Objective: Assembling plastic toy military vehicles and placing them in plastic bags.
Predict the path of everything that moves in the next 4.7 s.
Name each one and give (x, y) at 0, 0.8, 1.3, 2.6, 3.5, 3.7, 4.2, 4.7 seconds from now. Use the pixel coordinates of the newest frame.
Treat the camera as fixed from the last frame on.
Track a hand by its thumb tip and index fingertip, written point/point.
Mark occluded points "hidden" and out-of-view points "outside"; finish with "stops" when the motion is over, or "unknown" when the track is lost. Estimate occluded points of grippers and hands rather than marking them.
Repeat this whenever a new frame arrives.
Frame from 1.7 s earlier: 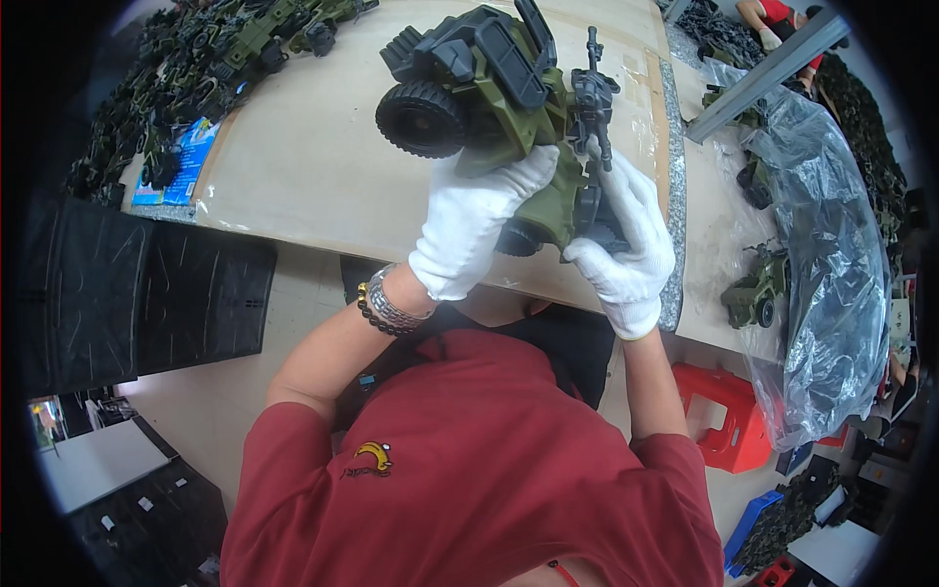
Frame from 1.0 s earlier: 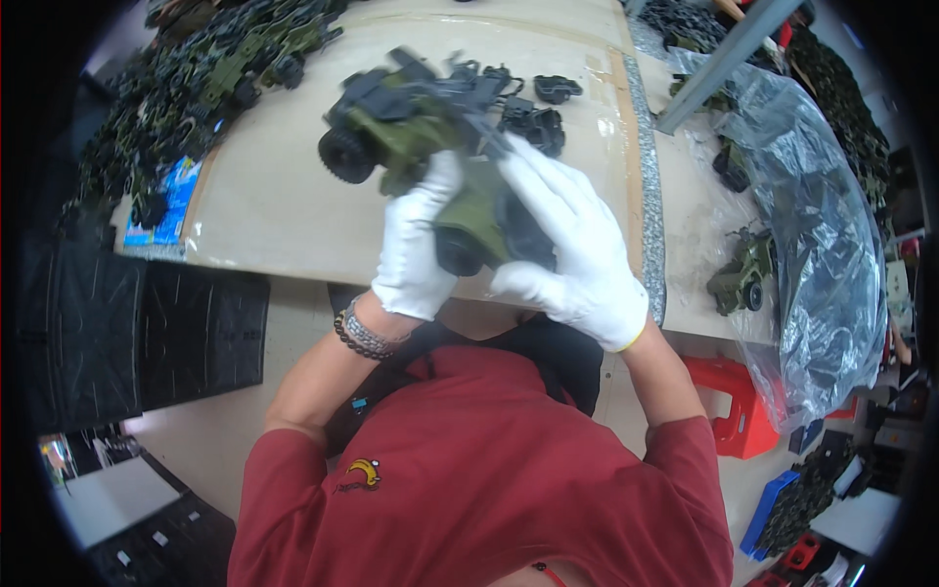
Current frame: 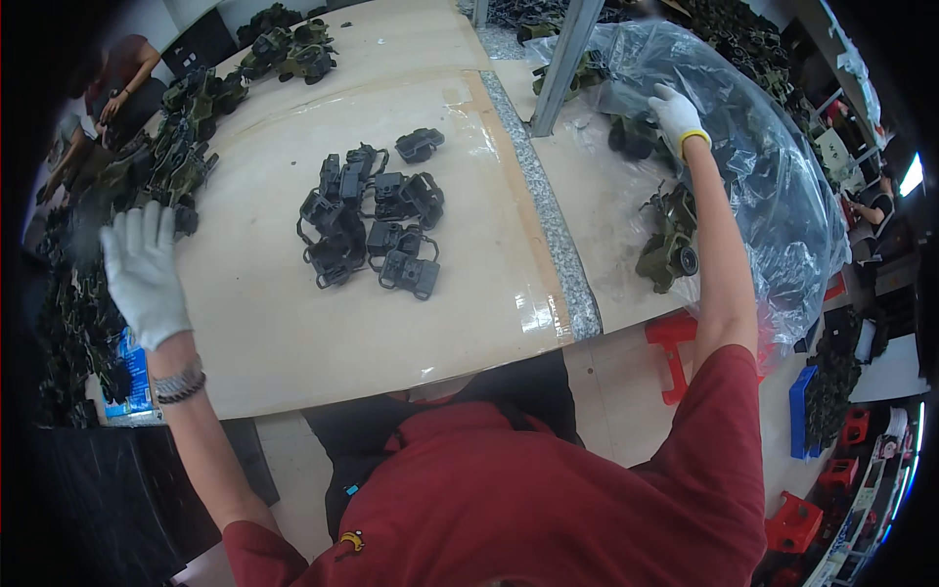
green toy military vehicle: (581, 73) (518, 79) (579, 54) (304, 339) (310, 303) (304, 305) (294, 313) (280, 322)
black plastic seat part: (423, 198) (423, 198) (423, 198) (424, 195) (472, 238) (432, 274) (388, 345) (382, 334)
left hand: (107, 238)/(127, 213) (281, 321)/(284, 303) (331, 317)/(334, 301) (285, 327)/(315, 293) (309, 282)/(326, 262) (328, 280)/(328, 257) (341, 286)/(339, 264) (358, 279)/(330, 253)
right hand: (639, 95)/(644, 83) (549, 86)/(528, 61) (584, 68)/(589, 63) (446, 196)/(442, 170) (481, 257)/(462, 204) (438, 302)/(422, 226) (402, 362)/(382, 268) (404, 355)/(377, 253)

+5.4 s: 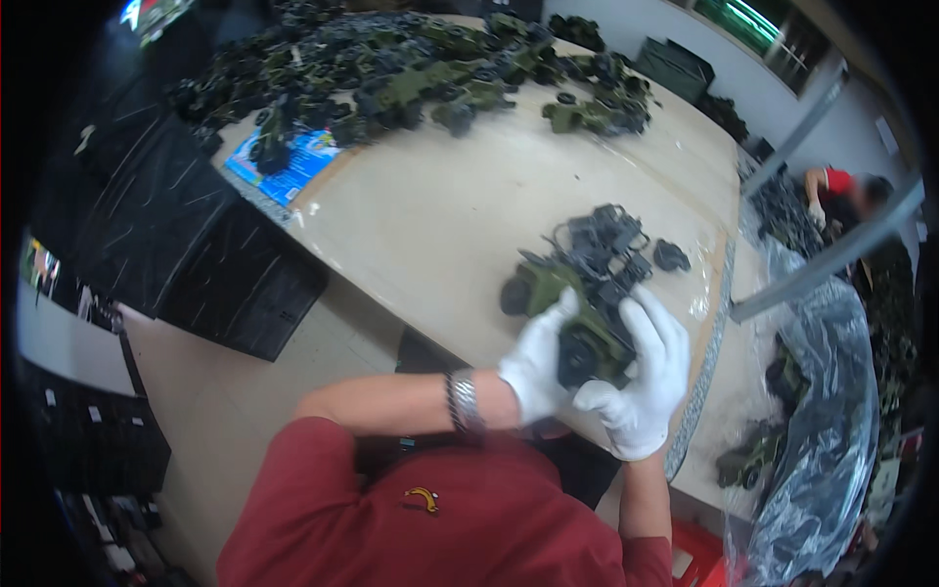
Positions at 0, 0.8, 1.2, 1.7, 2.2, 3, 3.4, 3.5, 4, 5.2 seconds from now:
green toy military vehicle: (580, 114) (580, 114) (585, 138) (529, 189) (561, 223) (545, 232) (570, 258) (573, 257) (600, 277) hidden
green toy military vehicle: hidden hidden hidden hidden (684, 167) (684, 167) (684, 167) (684, 167) (684, 167) (679, 147)
black plastic seat part: (671, 257) (671, 257) (692, 278) (689, 335) (698, 356) (590, 316) (606, 331) (606, 332) (625, 350) hidden
left hand: (576, 285)/(614, 306) (596, 93)/(577, 73) (584, 146)/(562, 123) (539, 202)/(505, 174) (556, 239)/(536, 198) (545, 263)/(555, 240) (563, 280)/(574, 254) (570, 281)/(580, 254) (596, 290)/(613, 263) (498, 94)/(494, 98)
right hand: (578, 390)/(633, 308) (694, 315)/(706, 287) (682, 281)/(689, 274) (679, 344)/(706, 322) (678, 358)/(715, 333) (570, 339)/(599, 280) (578, 347)/(621, 291) (573, 351)/(618, 293) (583, 391)/(641, 303) (667, 155)/(695, 160)

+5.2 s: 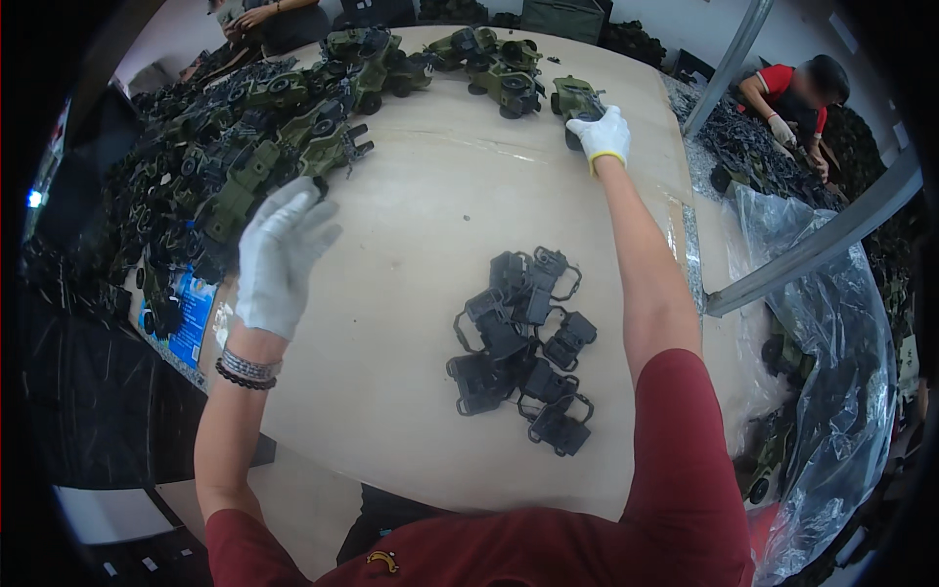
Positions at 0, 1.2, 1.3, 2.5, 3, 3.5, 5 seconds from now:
green toy military vehicle: (580, 107) (398, 483) (406, 476) (521, 583) (454, 575) hidden hidden
black plastic seat part: (569, 339) (628, 353) (636, 363) (602, 550) (535, 576) hidden hidden
large clear plastic bag: (829, 382) (829, 382) (829, 382) (829, 382) (829, 382) (829, 382) (845, 420)
left hand: (292, 188)/(305, 178) (351, 441)/(431, 405) (371, 434)/(434, 398) (556, 517)/(575, 479) (483, 463)/(544, 473) (67, 253)/(103, 191) (619, 505)/(625, 491)
right hand: (568, 120)/(606, 111) (646, 359)/(643, 335) (653, 366)/(647, 334) (566, 571)/(624, 519) outside/(550, 561) (714, 541)/(769, 536) (849, 540)/(858, 533)

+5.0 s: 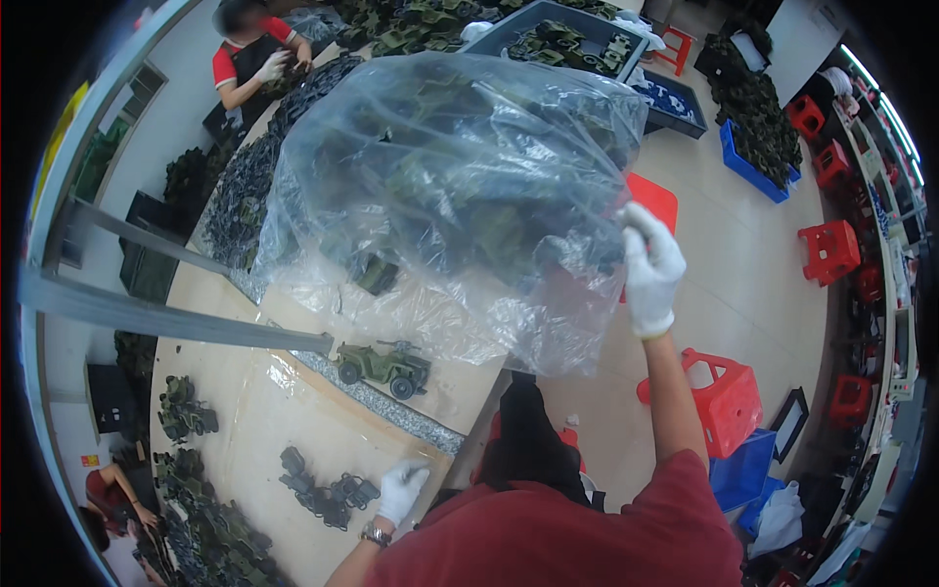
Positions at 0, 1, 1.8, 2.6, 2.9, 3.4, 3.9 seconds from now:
large clear plastic bag: (462, 205) (448, 203) (410, 93) (346, 217) (342, 234) (346, 204) (324, 212)
left hand: (430, 472)/(427, 461) (376, 417)/(378, 414) (560, 155)/(463, 104) (48, 334)/(48, 351) unknown
right hand: (629, 228)/(630, 209) (649, 137)/(643, 140) (521, 33)/(510, 18) (434, 79)/(430, 86) (414, 78)/(406, 106) (377, 74)/(394, 92) (282, 12)/(278, 21)

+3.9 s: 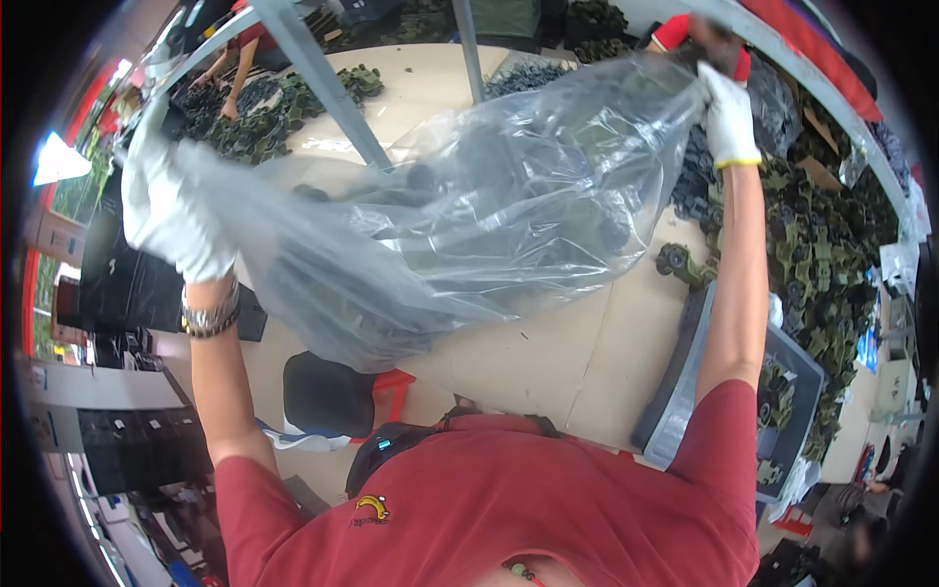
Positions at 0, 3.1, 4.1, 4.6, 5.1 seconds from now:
large clear plastic bag: (469, 220) (633, 226) (648, 562) (552, 424) (564, 434)
right hand: (707, 81)/(697, 81) (845, 128)/(851, 97) (663, 565)/(676, 552) (554, 411)/(555, 402) (551, 382)/(551, 373)

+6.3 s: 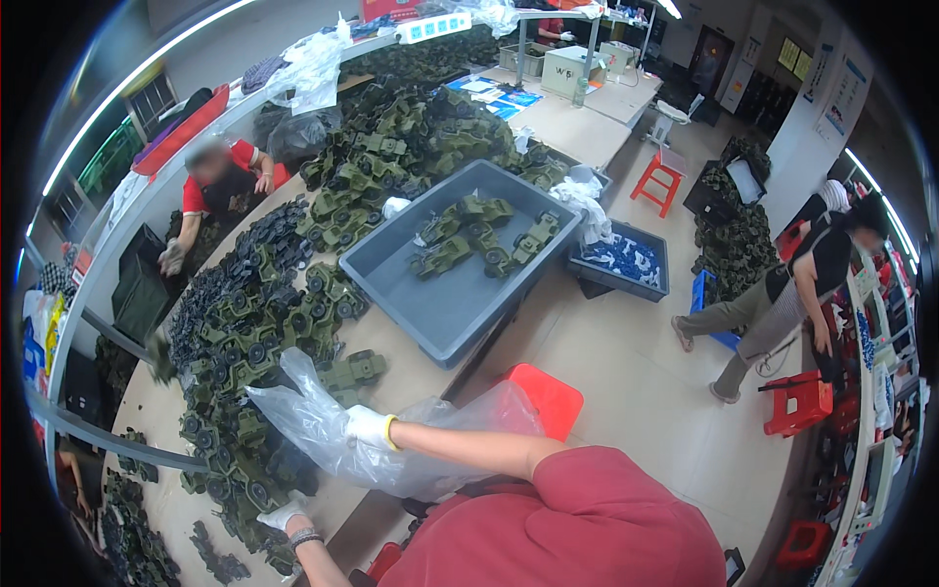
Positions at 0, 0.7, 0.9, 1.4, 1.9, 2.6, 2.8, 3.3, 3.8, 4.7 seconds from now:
large clear plastic bag: (389, 437) (386, 451) (357, 463) (353, 454) (477, 567) (564, 528) (566, 523) (540, 539) outside outside
left hand: (253, 513)/(267, 494) (274, 517)/(290, 498) (348, 521)/(319, 509) (419, 483)/(408, 469) outside (592, 543)/(599, 543) (600, 538)/(599, 539) (565, 555)/(563, 555) outside unknown
right hand: (347, 440)/(337, 436) (363, 455)/(353, 451) (362, 465)/(356, 467) (374, 470)/(361, 473) (470, 532)/(460, 530) (422, 510)/(405, 510) (431, 506)/(416, 500) (443, 538)/(437, 525) (228, 419)/(208, 387) outside

